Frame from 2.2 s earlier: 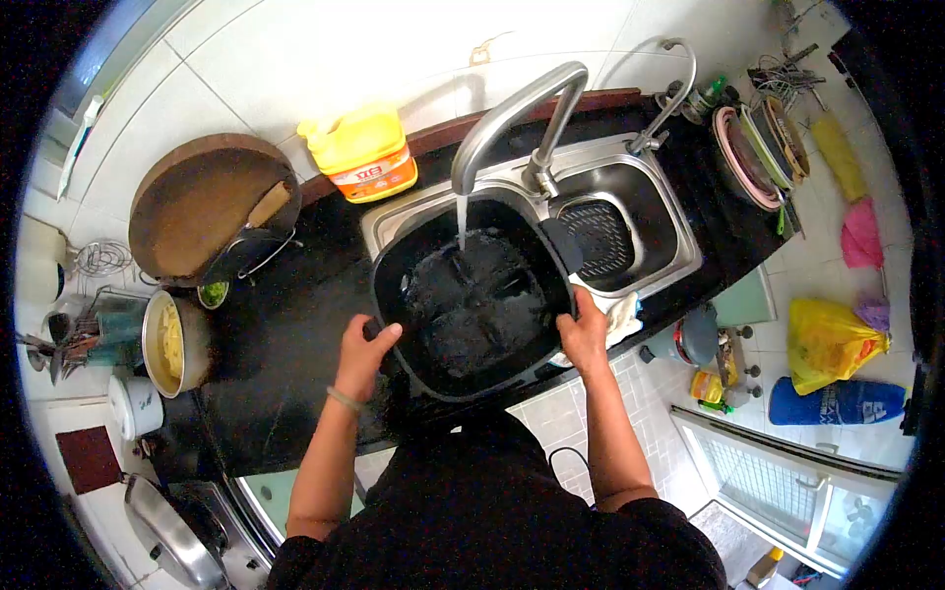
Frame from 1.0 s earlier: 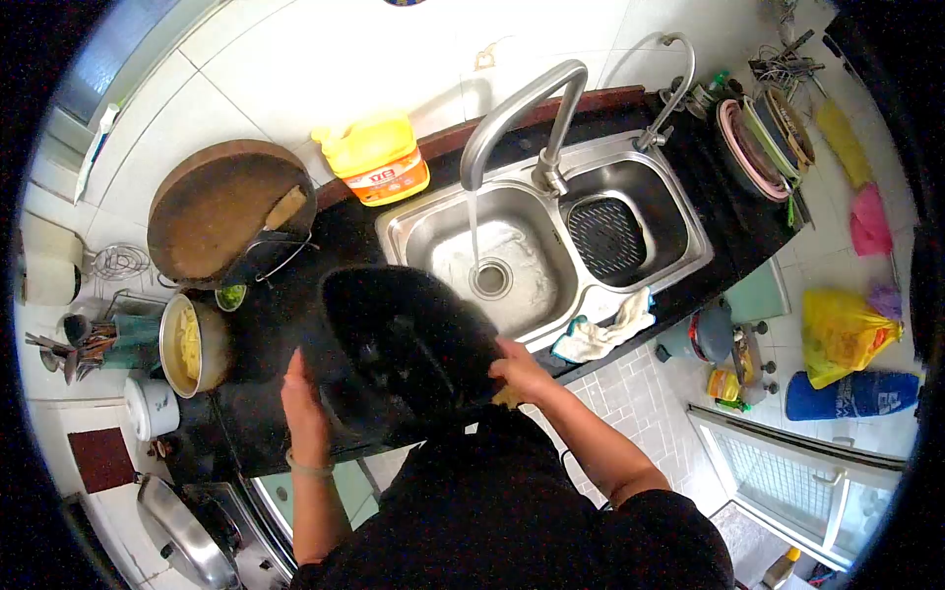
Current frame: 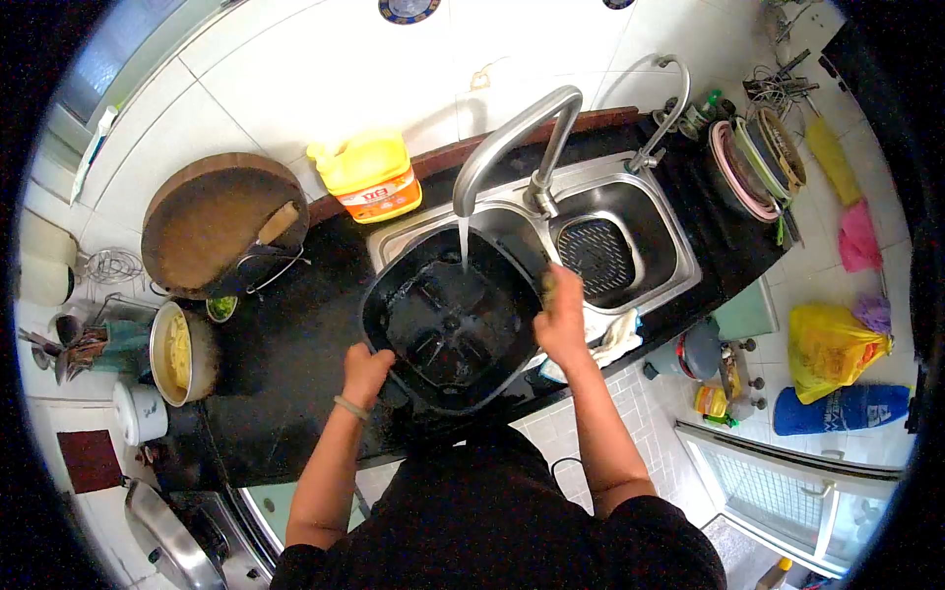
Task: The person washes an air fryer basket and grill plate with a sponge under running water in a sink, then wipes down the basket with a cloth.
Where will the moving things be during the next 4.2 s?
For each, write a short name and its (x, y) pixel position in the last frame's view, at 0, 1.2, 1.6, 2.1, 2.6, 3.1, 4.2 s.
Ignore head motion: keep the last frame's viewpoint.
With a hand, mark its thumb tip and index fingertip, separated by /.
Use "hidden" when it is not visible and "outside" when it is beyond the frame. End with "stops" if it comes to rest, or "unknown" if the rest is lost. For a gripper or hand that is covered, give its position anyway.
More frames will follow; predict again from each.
black air fryer basket: (452, 319) (435, 316) (437, 318) (436, 319) (434, 320) (428, 330) (443, 322)
yellow-brown sponge: (548, 285) (435, 292) (452, 292) (394, 354) hidden hidden (379, 291)
left hand: (390, 357)/(384, 361) (376, 348)/(372, 341) (378, 344)/(371, 320) (369, 332)/(360, 306) (364, 337)/(359, 315) (371, 339)/(363, 310) (371, 335)/(373, 318)
right hand: (549, 306)/(555, 264) (440, 298)/(438, 285) (455, 296)/(448, 286) (399, 364)/(393, 351) (384, 350)/(379, 330) (424, 252)/(415, 235) (389, 295)/(380, 284)

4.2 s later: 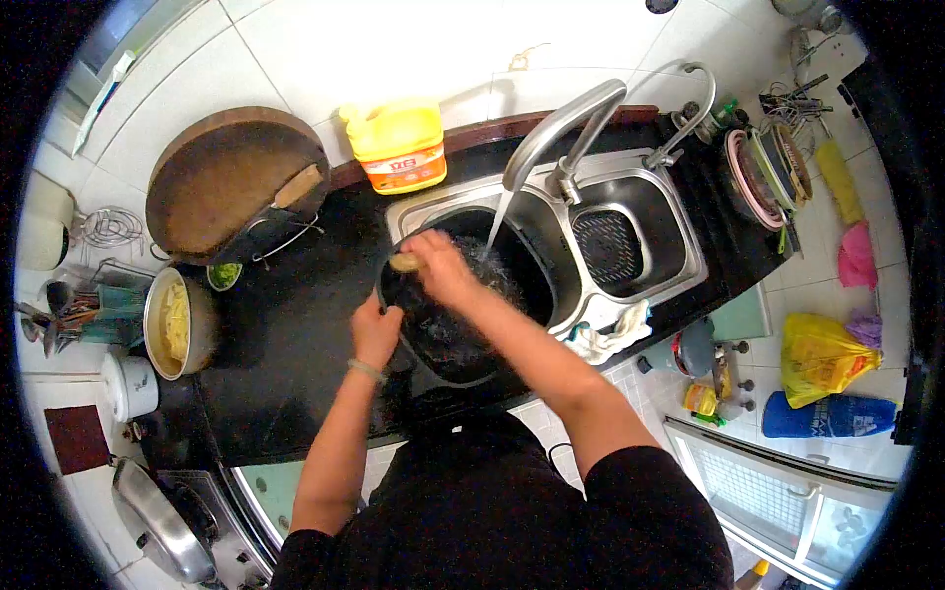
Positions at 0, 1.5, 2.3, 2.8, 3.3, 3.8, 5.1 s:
black air fryer basket: (467, 298) (470, 295) (455, 292) (457, 294) (462, 296) (460, 296) (445, 300)
yellow-brown sponge: (405, 263) (379, 286) (517, 243) (492, 237) (546, 256) (554, 250) (501, 393)
left hand: (391, 308)/(393, 291) (394, 300)/(388, 290) (389, 306)/(383, 282) (389, 308)/(387, 285) (387, 314)/(383, 287) (388, 313)/(383, 287) (424, 317)/(400, 257)
right hand: (415, 267)/(407, 255) (391, 302)/(385, 273) (538, 218)/(510, 213) (494, 163)/(486, 186) (546, 213)/(546, 210) (545, 212)/(552, 202) (485, 362)/(471, 371)

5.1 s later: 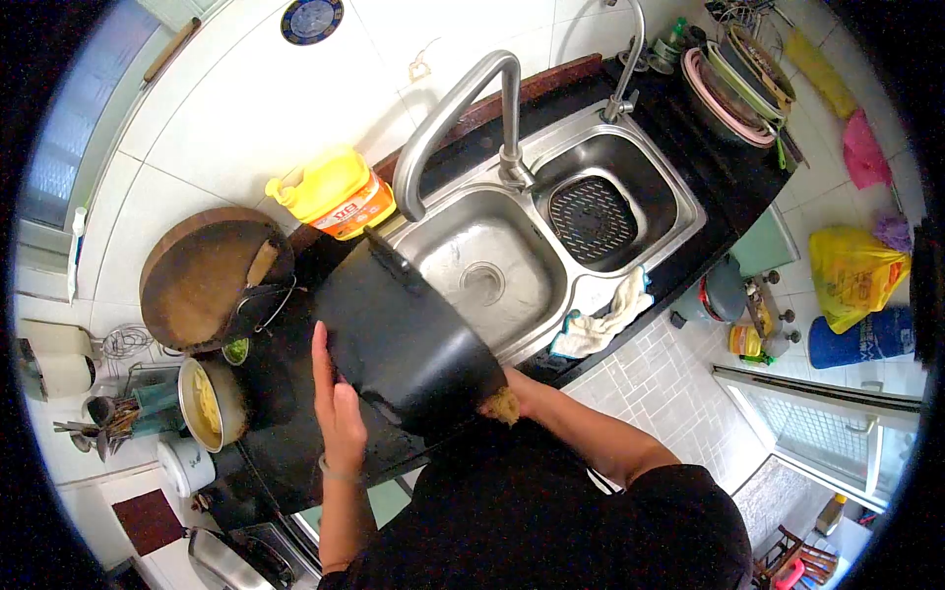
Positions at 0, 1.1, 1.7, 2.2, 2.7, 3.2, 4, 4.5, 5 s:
black air fryer basket: (405, 336) (398, 346) (372, 377) (301, 395) (304, 386) (296, 376) stops
yellow-brown sponge: (501, 404) (506, 394) (512, 314) (471, 367) (440, 406) (416, 435) (700, 251) (645, 270) (580, 291)
white cloth with blue trim: (604, 320) (604, 320) (604, 320) (599, 318) (500, 364) (360, 452) (676, 223) (603, 285) (458, 308)
left hand: (347, 379)/(319, 327) (271, 428)/(281, 397) (324, 436)/(322, 422) (315, 460)/(315, 462) (303, 446)/(308, 447) (343, 472)/(334, 461) (565, 389)/(573, 354) (576, 331)/(571, 295) (441, 295)/(453, 293)
right hand: (477, 377)/(466, 388) (482, 373)/(475, 363) (449, 345)/(439, 301) (572, 303)/(572, 286) (515, 355)/(515, 334) (373, 460)/(363, 452) (704, 217)/(701, 199) (616, 300)/(618, 276) (586, 244)/(585, 232)

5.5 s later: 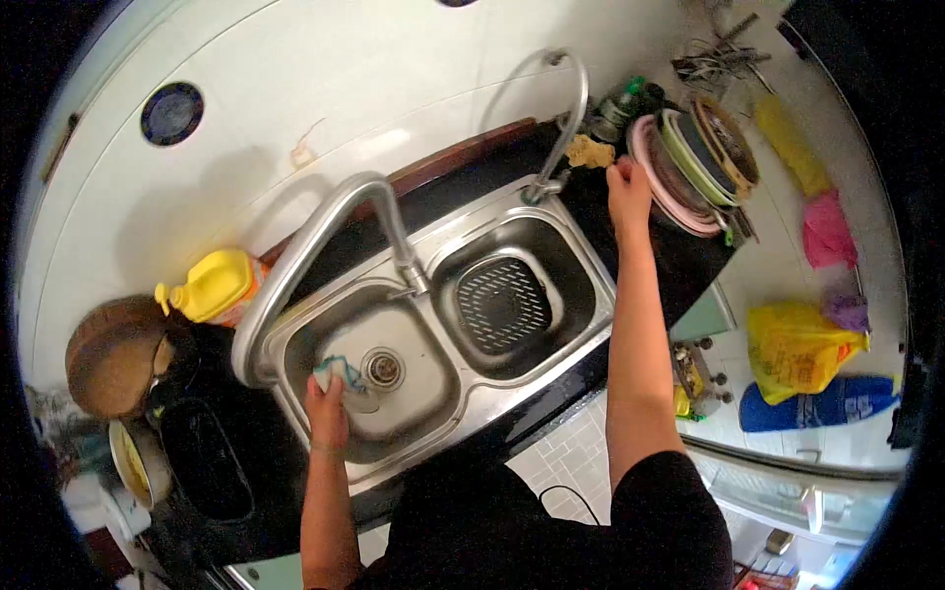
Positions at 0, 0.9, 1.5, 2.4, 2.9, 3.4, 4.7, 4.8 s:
white cloth with blue trim: (343, 381) (303, 393) (293, 401) (335, 461) (343, 485) (333, 475) (317, 450) (324, 453)
black slotted grill plate: (502, 304) (502, 304) (502, 304) (500, 301) (510, 295) (366, 393) (306, 352) (311, 360)
left hand: (337, 377)/(333, 364) (275, 388)/(308, 365) (324, 402)/(332, 394) (331, 466)/(313, 451) (320, 477)/(313, 460) (313, 444)/(325, 428) (290, 433)/(271, 407) (288, 436)/(270, 410)
right hand: (599, 171)/(612, 166) (286, 369)/(290, 358) (241, 409)/(240, 399) (473, 338)/(481, 333) (521, 325)/(521, 315) (460, 394)/(436, 385) (359, 421)/(336, 415) (370, 400)/(345, 393)

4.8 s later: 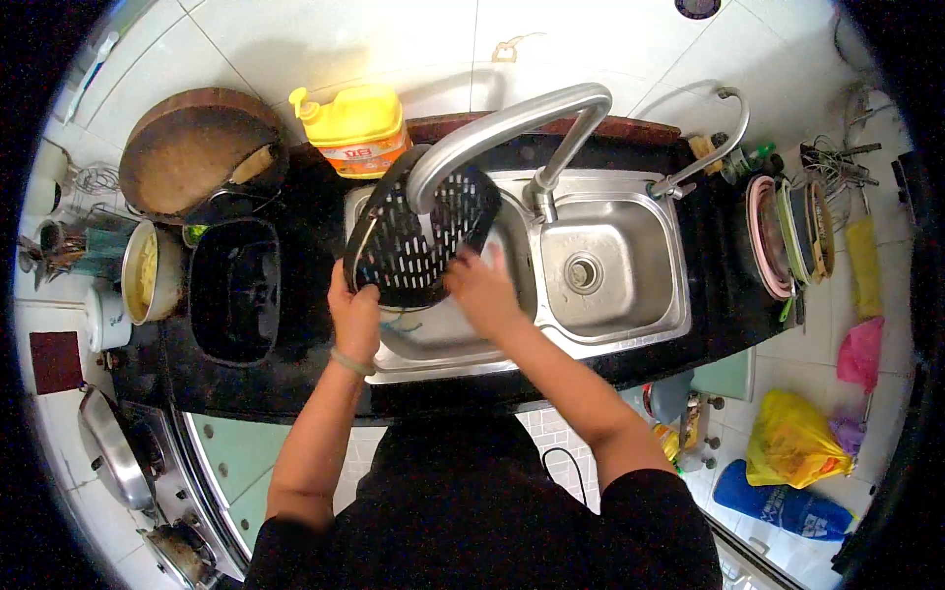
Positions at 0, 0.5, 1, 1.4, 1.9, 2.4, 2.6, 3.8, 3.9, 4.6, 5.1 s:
white cloth with blue trim: (396, 322) (413, 340) (423, 333) (424, 345) (403, 354) (377, 320) (368, 306) (370, 330) (371, 339) (454, 262) (553, 319)
black slotted grill plate: (422, 229) (435, 249) (472, 258) (490, 283) (452, 284) (413, 248) (460, 275) (407, 284) (409, 286) (502, 220) (475, 244)
left hand: (370, 288)/(363, 254) (387, 311)/(386, 281) (413, 289)/(417, 272) (427, 296)/(436, 287) (396, 314)/(395, 283) (365, 300)/(352, 267) (425, 326)/(417, 289) (391, 317)/(392, 280) (394, 325)/(396, 288) (449, 206)/(452, 197) (437, 249)/(440, 232)
right hand: (464, 290)/(444, 273) (464, 272)/(443, 249) (545, 229)/(560, 192) (509, 286)/(500, 267) (457, 258)/(456, 231) (496, 268)/(501, 251) (456, 260)/(452, 258) (365, 233)/(350, 220) (405, 202)/(398, 197) (436, 300)/(448, 275) (570, 313)/(562, 297)

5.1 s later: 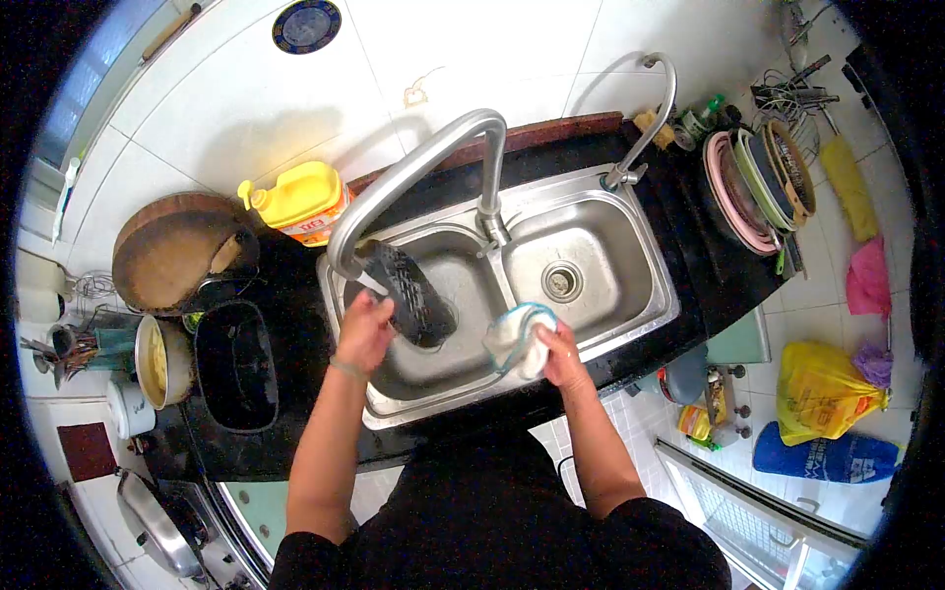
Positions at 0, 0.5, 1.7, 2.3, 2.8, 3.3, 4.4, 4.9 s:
white cloth with blue trim: (520, 339) (396, 339) (487, 341) (481, 299) (468, 296) hidden (379, 331) (373, 388)
black slotted grill plate: (406, 294) (421, 314) (417, 343) (389, 310) (367, 319) (364, 333) (424, 359) (377, 324)
left hand: (391, 300)/(392, 284) (372, 334)/(385, 341) (416, 389)/(412, 389) (370, 367)/(371, 340) (349, 369)/(345, 344) (323, 373)/(319, 360) (393, 408)/(377, 367) (343, 370)/(344, 355)
right hand: (534, 330)/(526, 315) (400, 356)/(402, 312) (481, 311)/(481, 300) (462, 282)/(464, 265) (461, 267)/(460, 254) (440, 387)/(452, 373) (379, 353)/(359, 335) (397, 390)/(371, 382)

